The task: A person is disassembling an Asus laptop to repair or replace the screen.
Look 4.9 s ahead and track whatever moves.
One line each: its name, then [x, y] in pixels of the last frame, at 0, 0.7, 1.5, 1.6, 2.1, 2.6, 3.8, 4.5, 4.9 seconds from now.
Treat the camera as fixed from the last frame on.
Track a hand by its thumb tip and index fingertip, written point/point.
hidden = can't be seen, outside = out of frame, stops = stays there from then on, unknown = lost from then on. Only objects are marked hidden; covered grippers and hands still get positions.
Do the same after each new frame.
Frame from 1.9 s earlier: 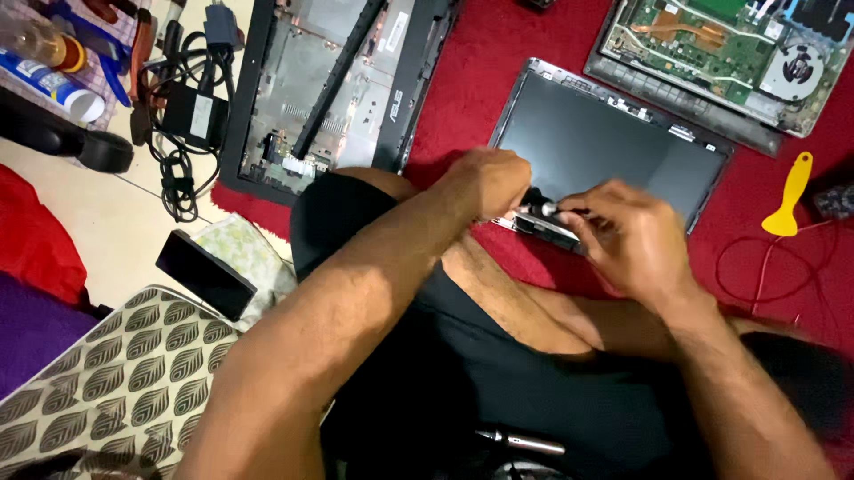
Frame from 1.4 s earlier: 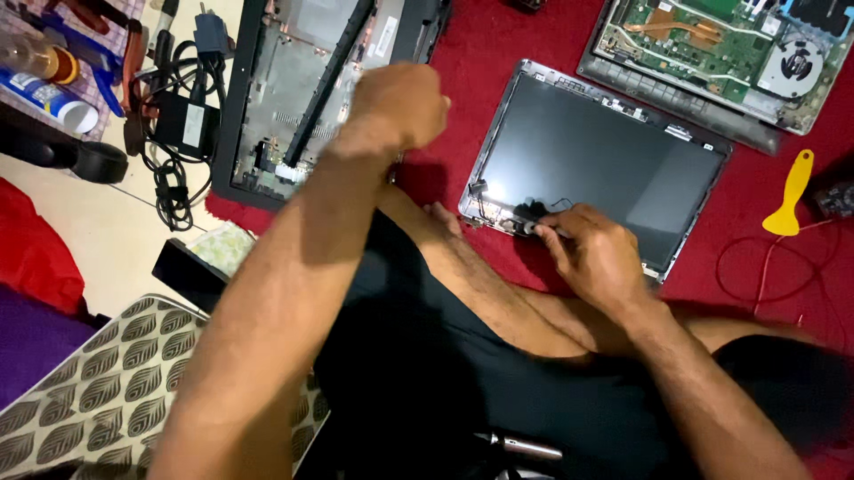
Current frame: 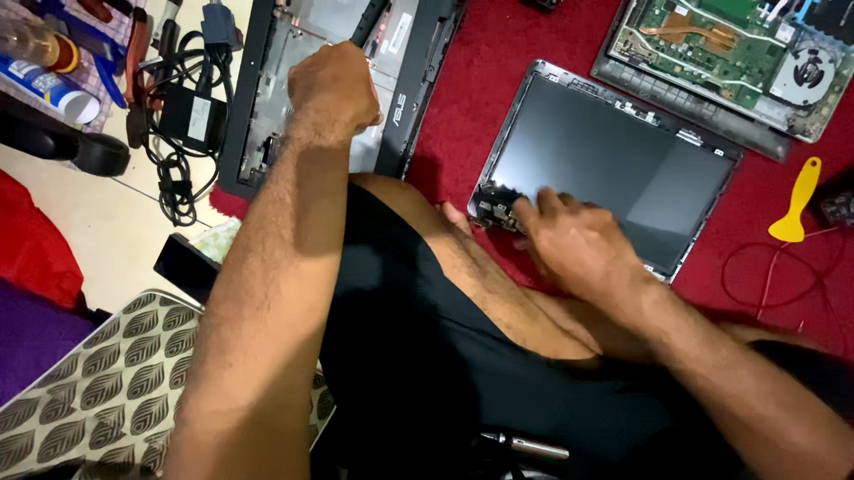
black and silver screwdriver: [514, 217] [515, 217] [707, 259] [715, 258] [679, 257] [589, 248] [737, 226] [714, 254] [720, 255]
left hand: [370, 113]/[354, 96] [496, 183]/[493, 179] [543, 197]/[551, 208] [527, 193]/[538, 202] [508, 169]/[515, 179] [515, 203]/[516, 202] [460, 99]/[431, 113] [427, 105]/[373, 112] [427, 122]/[378, 91]
right hand: [543, 222]/[529, 215] [545, 233]/[524, 222] [707, 259]/[705, 249] [715, 260]/[715, 250] [683, 259]/[685, 247] [590, 247]/[585, 240] [739, 228]/[740, 221] [726, 280]/[749, 279] [728, 276]/[728, 267]

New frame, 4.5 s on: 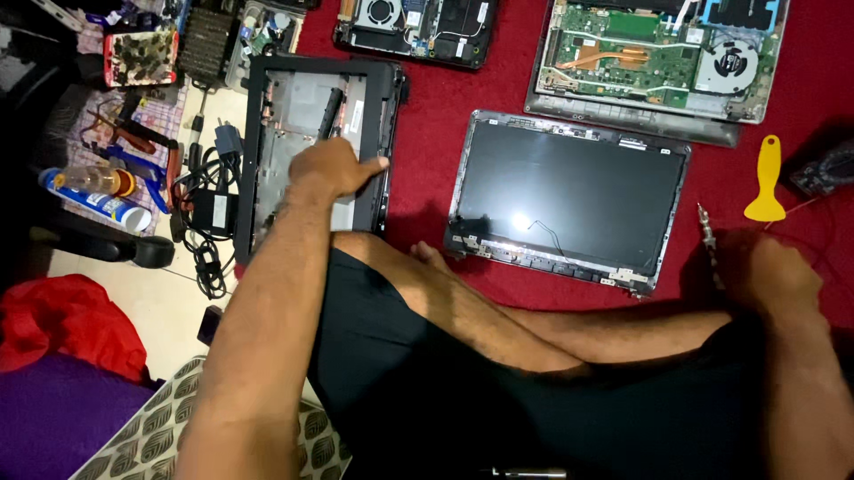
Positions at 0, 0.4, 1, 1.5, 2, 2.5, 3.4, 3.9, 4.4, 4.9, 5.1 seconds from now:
laptop LCD panel: [570, 197] [570, 197] [570, 197] [570, 197] [567, 193] [566, 191] [564, 201] [564, 198] [571, 189] [579, 168] [575, 153]
black and silver screwdriver: [710, 245] [711, 245] [715, 242] [720, 230] hidden hidden hidden hidden hidden hidden [721, 221]
laptop lid back cover: [568, 203] [568, 203] [568, 203] [568, 203] [568, 199] [573, 195] [579, 195] [587, 190] [583, 234] stops
metal hinge with thin wire: [627, 279] [627, 279] [627, 279] [627, 279] [627, 279] [627, 279] [627, 279] [627, 279] [633, 283] [648, 263] [647, 247]
left hand: [387, 164]/[348, 178] [391, 177]/[351, 161] [389, 184]/[361, 162] [396, 170]/[356, 155] [482, 171]/[466, 158] [476, 167]/[462, 151] [476, 147]/[475, 128] [474, 139]/[473, 143] [484, 125]/[495, 138] [456, 115]/[473, 121] [447, 105]/[465, 113]
right hand: [726, 268]/[755, 264] [717, 264]/[721, 255] [711, 260]/[719, 251] [696, 244]/[707, 227] [667, 208]/[676, 182] [671, 166]/[671, 146] [633, 151]/[649, 157] [637, 146]/[642, 155] [649, 142]/[655, 141] [698, 202]/[692, 194] [691, 224]/[681, 215]

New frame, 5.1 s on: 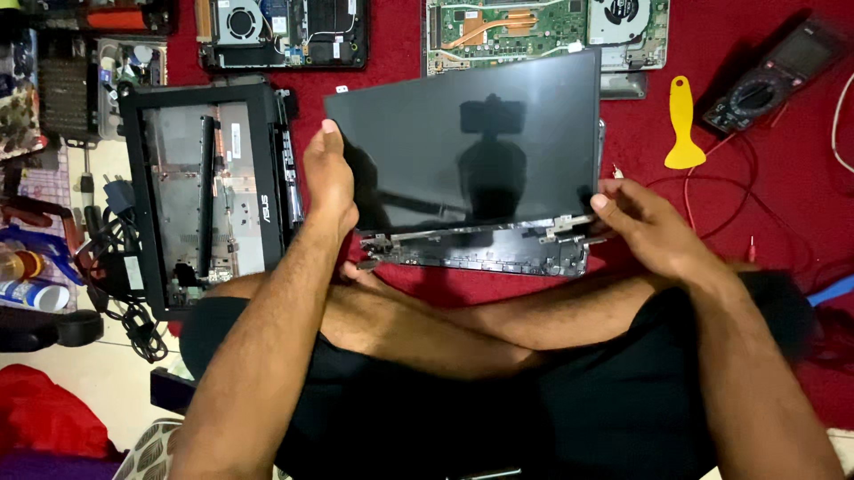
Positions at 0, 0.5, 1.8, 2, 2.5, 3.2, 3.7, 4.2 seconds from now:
laptop LCD panel: [471, 147] [458, 126] [447, 114] [453, 113] [462, 138] [462, 153] [460, 149] [462, 172]
metal hinge with thin wire: [567, 227] [554, 199] [536, 183] [538, 191] [544, 215] [550, 238] [545, 235] [555, 274]
left hand: [326, 123]/[352, 124] [307, 121]/[330, 118] [306, 121]/[329, 125] [306, 118]/[332, 124] [305, 116]/[331, 142] [307, 108]/[336, 123] [302, 104]/[327, 121] [283, 120]/[317, 127]
right hand: [599, 200]/[593, 188] [558, 214]/[555, 214] [404, 248]/[408, 237] [412, 270]/[412, 248] [512, 215]/[520, 192] [563, 251]/[564, 214] [559, 247]/[557, 211] [556, 261]/[561, 246]

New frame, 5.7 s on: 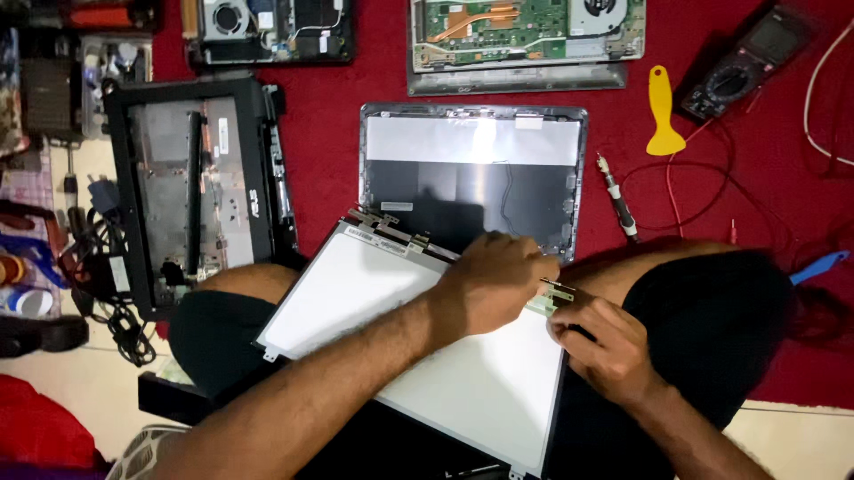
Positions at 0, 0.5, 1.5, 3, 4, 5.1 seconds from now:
laptop LCD panel: [427, 344] [435, 337] [452, 270] [434, 234] [468, 239] [465, 253]
black and silver screwdriver: [617, 199] [617, 199] [661, 202] [561, 236] [584, 241] [567, 244]
metal hinge with thin wire: [556, 291] [556, 281] [561, 201] [504, 173] [532, 176] [534, 193]
left hand: [531, 285]/[538, 282] [549, 278]/[552, 275] [557, 195]/[552, 192] [516, 167]/[514, 165] [549, 173]/[547, 179] [550, 180]/[546, 188]
right hand: [567, 325]/[561, 336] [595, 290]/[583, 278] [646, 238]/[651, 219] [564, 255]/[564, 238] [572, 242]/[579, 230] [556, 245]/[555, 253]

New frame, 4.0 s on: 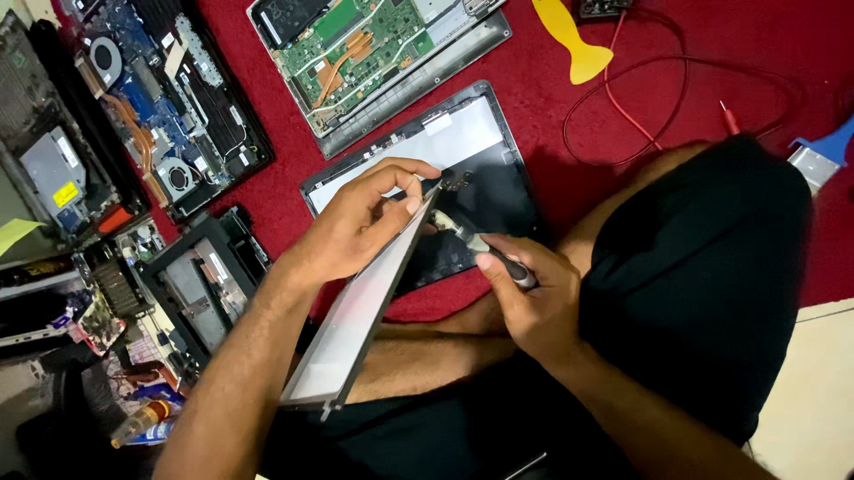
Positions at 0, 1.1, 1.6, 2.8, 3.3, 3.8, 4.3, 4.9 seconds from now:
laptop LCD panel: [360, 304] [362, 318] [363, 313] [376, 321] [402, 345] [413, 353] [438, 340] [426, 346]
black and silver screwdriver: [483, 247] [477, 252] [480, 250] [497, 252] [545, 249] [533, 256] [536, 255] [542, 242]
metal hinge with thin wire: [451, 180] [460, 195] [463, 192] [451, 203] [458, 172] stops
left hand: [415, 202]/[419, 206] [416, 210]/[420, 216] [420, 211]/[424, 214] [418, 196]/[424, 200] [440, 211]/[445, 215] [349, 228]/[344, 217] [228, 317]/[224, 315] [269, 308]/[295, 278]
right hand: [476, 251]/[480, 235] [469, 256]/[477, 262] [475, 254]/[482, 256] [496, 252]/[489, 246] [552, 247]/[538, 240] [507, 286]/[510, 257] [514, 281]/[510, 250] [523, 275]/[516, 245]

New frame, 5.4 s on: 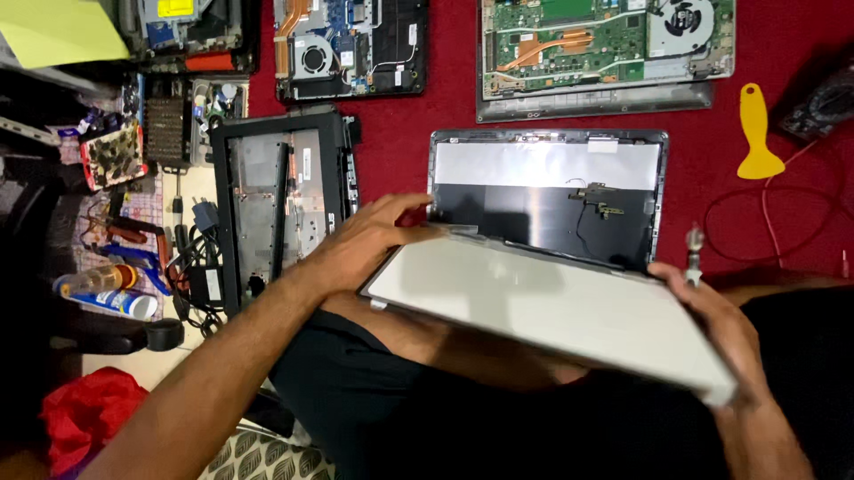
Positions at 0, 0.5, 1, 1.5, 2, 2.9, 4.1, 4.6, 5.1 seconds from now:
laptop LCD panel: [540, 307] [547, 176] [518, 187] [517, 183] [515, 175] [508, 167] stops
black and silver screwdriver: [694, 264] [663, 220] [548, 250] [473, 270] [475, 265] [467, 241] [438, 241] stops
left hand: [427, 247]/[440, 211] [437, 218]/[412, 236] [422, 216]/[434, 222] [425, 257]/[436, 248] [435, 267]/[443, 258] [428, 265]/[433, 256] [426, 266]/[436, 257] [418, 268]/[425, 263] [416, 264]/[432, 253]
right hand: [672, 282]/[647, 269] [659, 211]/[654, 225] [553, 267]/[561, 227] [485, 277]/[483, 273] [477, 276]/[470, 260] [485, 249]/[478, 234] [446, 252]/[451, 232] [467, 255]/[464, 246] [460, 264]/[455, 252]

